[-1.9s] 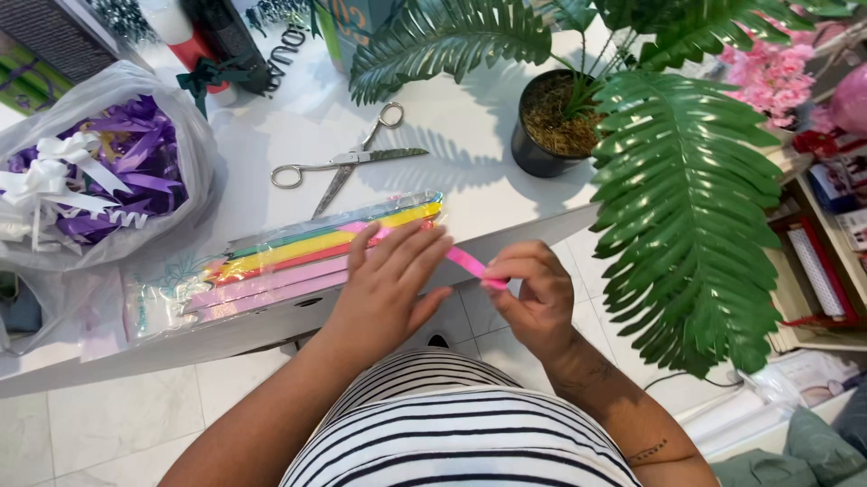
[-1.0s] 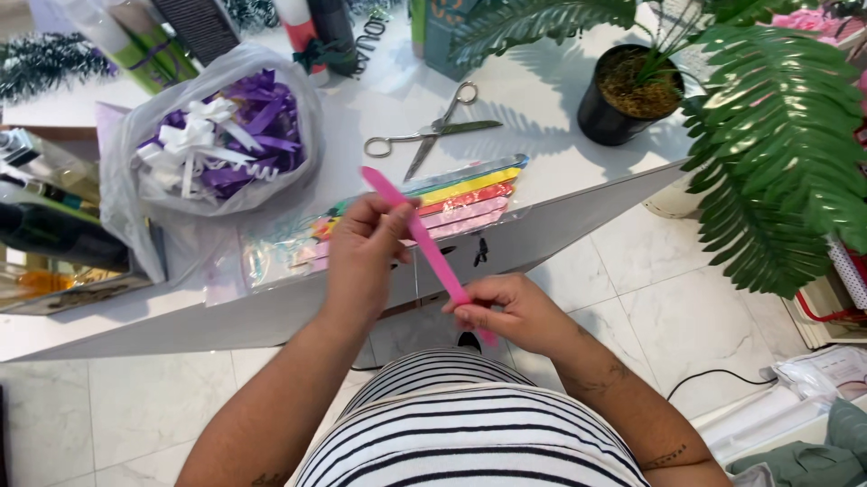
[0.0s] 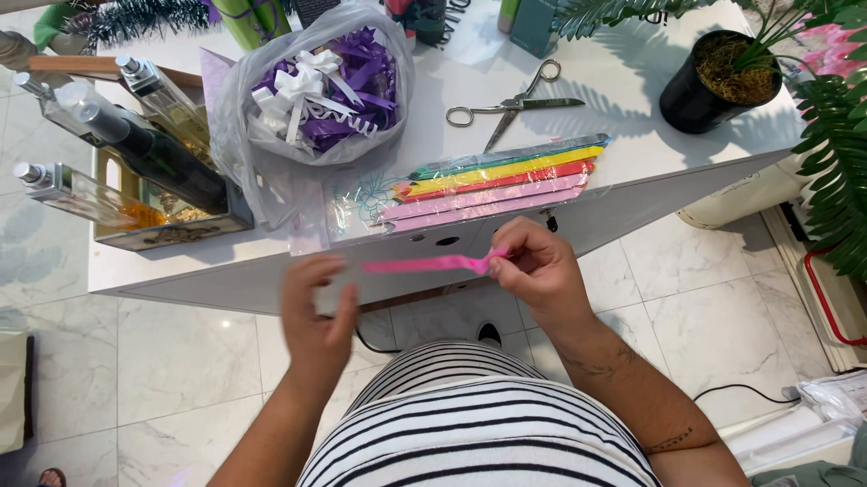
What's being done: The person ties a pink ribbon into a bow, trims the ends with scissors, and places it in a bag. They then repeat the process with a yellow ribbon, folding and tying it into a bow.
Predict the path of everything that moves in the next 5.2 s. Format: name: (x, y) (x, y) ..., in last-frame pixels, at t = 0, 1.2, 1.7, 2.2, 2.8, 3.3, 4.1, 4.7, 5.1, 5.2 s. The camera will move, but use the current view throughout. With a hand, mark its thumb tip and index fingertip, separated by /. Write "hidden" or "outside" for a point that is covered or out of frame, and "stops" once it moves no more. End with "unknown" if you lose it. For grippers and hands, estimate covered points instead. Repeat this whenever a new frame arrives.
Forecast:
pink pull-bow ribbon: (447, 262) (459, 275) (464, 277) (461, 277) (461, 289) (464, 288) (475, 254) (474, 273) stops
left hand: (355, 285)/(342, 262) (446, 278)/(445, 269) (464, 285)/(461, 276) (460, 281)/(461, 277) (460, 278)/(459, 277) (461, 279)/(458, 275) (472, 270)/(468, 267) (475, 273)/(478, 265) stops
right hand: (488, 261)/(496, 262) (478, 265)/(468, 269) (471, 280)/(468, 280) (466, 284)/(465, 282) (516, 270)/(493, 283) (460, 277)/(459, 273) (478, 271)/(477, 272) (481, 267)/(480, 264) (471, 262)/(468, 261) (470, 259)/(467, 257)

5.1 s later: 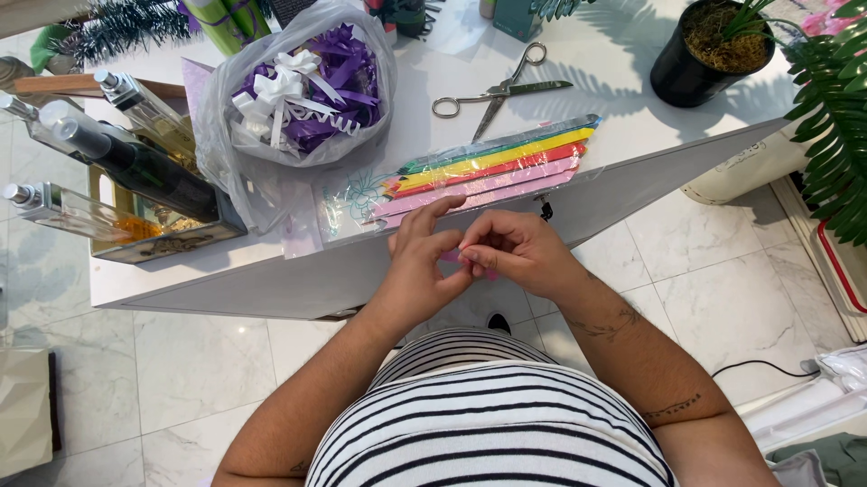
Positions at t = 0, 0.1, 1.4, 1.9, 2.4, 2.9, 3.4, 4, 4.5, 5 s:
pink pull-bow ribbon: (466, 262) (464, 262) (460, 278) (449, 283) (439, 275) (446, 271) (444, 268) (437, 270) stops
left hand: (474, 272)/(464, 260) (471, 268)/(467, 257) (463, 283)/(462, 278) (451, 286)/(453, 281) (453, 283)/(444, 279) (400, 266)/(406, 262) (433, 277)/(434, 250) (440, 281)/(438, 292) (404, 272)/(432, 273) (440, 266)/(437, 259)
right hand: (464, 252)/(461, 252) (462, 249)/(459, 248) (494, 214)/(493, 210) (519, 208)/(517, 205) (447, 287)/(446, 247) (450, 258)/(453, 257) (451, 268)/(447, 263) (451, 255)/(449, 253) (450, 254)/(449, 251) (445, 264)/(445, 260)

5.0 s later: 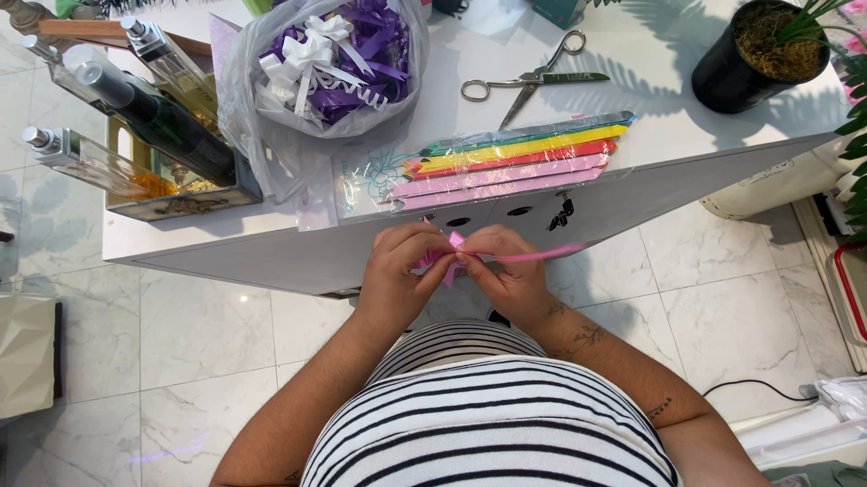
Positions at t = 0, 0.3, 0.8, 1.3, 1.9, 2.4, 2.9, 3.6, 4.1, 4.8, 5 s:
pink pull-bow ribbon: (451, 252) (449, 250) (463, 258) (452, 267) (442, 270) (458, 274) (459, 267) (467, 257) (479, 263) (478, 300) (488, 311)
left hand: (453, 254)/(451, 247) (446, 251)/(447, 244) (462, 252)/(456, 250) (457, 257)/(451, 260) (446, 258)/(443, 267) (456, 260)/(456, 268) (465, 254)/(462, 257) (466, 254)/(458, 252) (480, 263)/(470, 260) (475, 287)/(478, 295) (491, 295)/(491, 301)
right hand: (460, 253)/(459, 249) (455, 251)/(450, 249) (464, 237)/(467, 236) (449, 194)/(455, 199) (441, 172)/(447, 177) (444, 199)/(456, 233) (440, 209)/(462, 230) (452, 196)/(473, 222) (474, 203)/(493, 236) (495, 266)/(480, 256) (511, 279)/(482, 272)

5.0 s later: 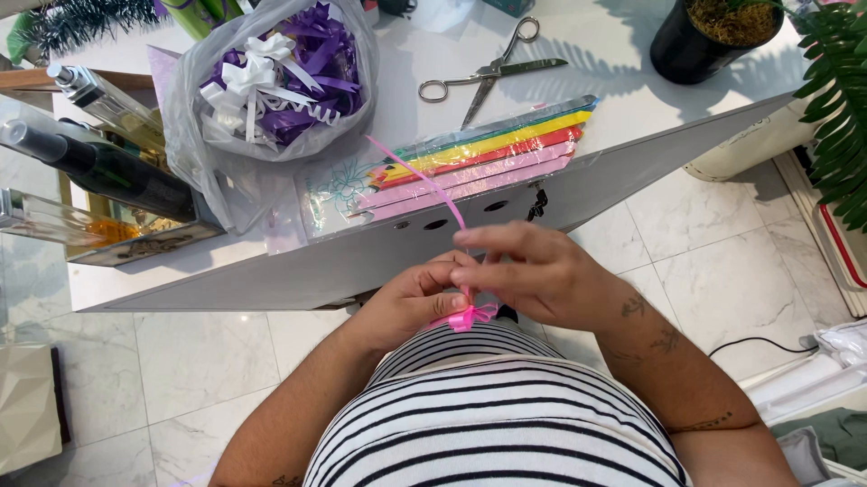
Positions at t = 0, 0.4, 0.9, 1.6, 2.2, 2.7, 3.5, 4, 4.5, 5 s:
pink pull-bow ribbon: (467, 315) (500, 295) (530, 237) (558, 219) (551, 203) (543, 200) (540, 203) (541, 219) (531, 223) (529, 220)
left hand: (471, 297)/(472, 303) (501, 284)/(499, 287) (521, 240)/(520, 240) (557, 232)/(549, 228) (535, 223)/(548, 212) (519, 226)/(528, 212) (522, 239)/(520, 229) (527, 250)/(533, 240) (523, 244)/(522, 237) (522, 232)/(520, 228)
right hand: (485, 281)/(455, 278) (509, 265)/(500, 266) (556, 214)/(550, 215) (578, 211)/(574, 211) (553, 219)/(550, 217) (544, 220)/(542, 215) (554, 218)/(549, 211) (556, 235)/(548, 236) (544, 254)/(542, 241) (537, 251)/(537, 232)

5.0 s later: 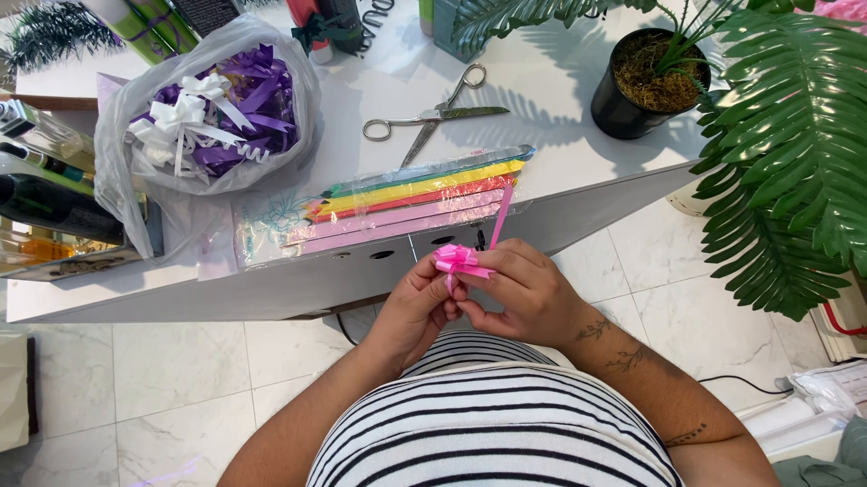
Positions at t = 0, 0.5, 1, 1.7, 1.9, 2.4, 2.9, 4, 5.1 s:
pink pull-bow ribbon: (458, 262) (465, 262) (412, 238) (451, 228) (446, 223) (439, 209) (460, 254) (460, 285) (418, 222)
left hand: (454, 272)/(454, 268) (453, 267)/(457, 261) (406, 241)/(410, 248) (443, 243)/(443, 242) (437, 232)/(439, 235) (430, 219)/(430, 223) (444, 256)/(446, 253) (446, 274)/(451, 265) (420, 240)/(430, 246)
right hand: (459, 295)/(458, 277) (479, 259)/(470, 258) (457, 280)/(452, 271) (478, 273)/(464, 270) (477, 274)/(468, 272) (453, 283)/(450, 275) (476, 221)/(466, 239) (446, 266)/(444, 247) (428, 246)/(428, 243)

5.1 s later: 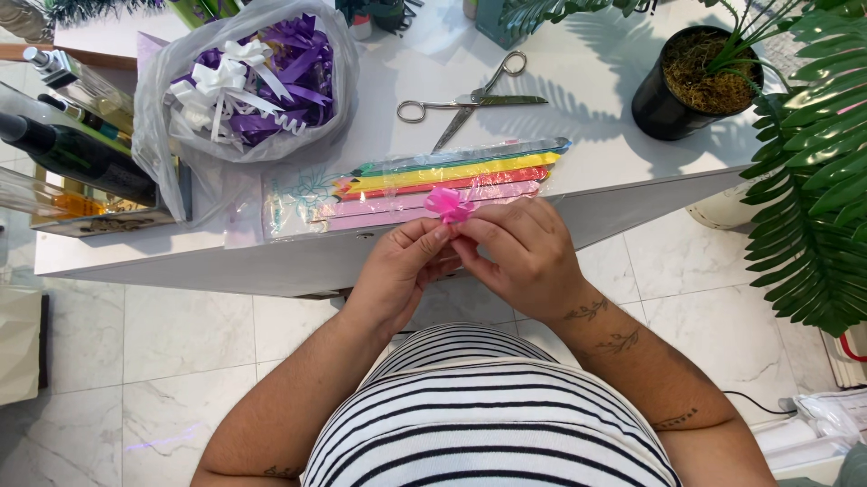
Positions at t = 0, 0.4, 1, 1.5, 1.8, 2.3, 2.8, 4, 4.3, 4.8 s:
pink pull-bow ribbon: (448, 207) (438, 211) (453, 227) (459, 230) (457, 229) (445, 240) (444, 241) (460, 253) (467, 261) (474, 264)
left hand: (447, 226)/(456, 232) (444, 232)/(446, 228) (439, 239)/(440, 237) (445, 243)/(444, 233) (454, 246)/(448, 238) (447, 252)/(437, 244) (447, 255)/(445, 248) (461, 258)/(461, 265) (472, 261)/(465, 261) (471, 270)/(470, 264)
right hand: (458, 231)/(459, 228) (455, 231)/(454, 239) (488, 254)/(510, 268) (479, 244)/(476, 242) (492, 234)/(483, 248) (495, 249)/(487, 261) (493, 255)/(481, 267) (518, 275)/(501, 283) (526, 270)/(507, 278) (504, 261)/(511, 269)

